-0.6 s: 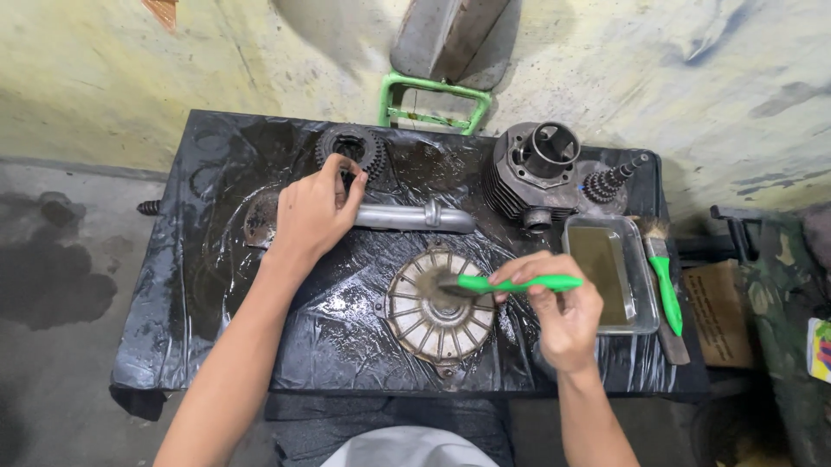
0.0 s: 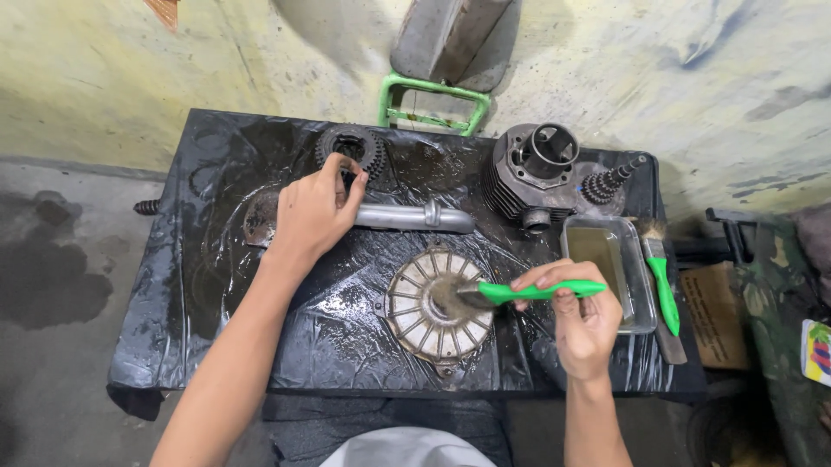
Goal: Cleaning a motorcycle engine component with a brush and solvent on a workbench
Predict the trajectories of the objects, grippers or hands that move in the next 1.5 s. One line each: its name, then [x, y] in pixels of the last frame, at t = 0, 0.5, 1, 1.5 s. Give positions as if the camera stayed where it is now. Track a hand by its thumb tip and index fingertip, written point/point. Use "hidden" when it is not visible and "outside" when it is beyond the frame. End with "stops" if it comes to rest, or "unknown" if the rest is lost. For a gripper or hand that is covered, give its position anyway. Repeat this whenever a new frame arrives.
green-handled paintbrush: [522, 293] [512, 288] [504, 307] [511, 309]
right hand: [570, 288]/[540, 287] [549, 294]/[530, 287] [544, 303]/[522, 304] [551, 303]/[528, 301]

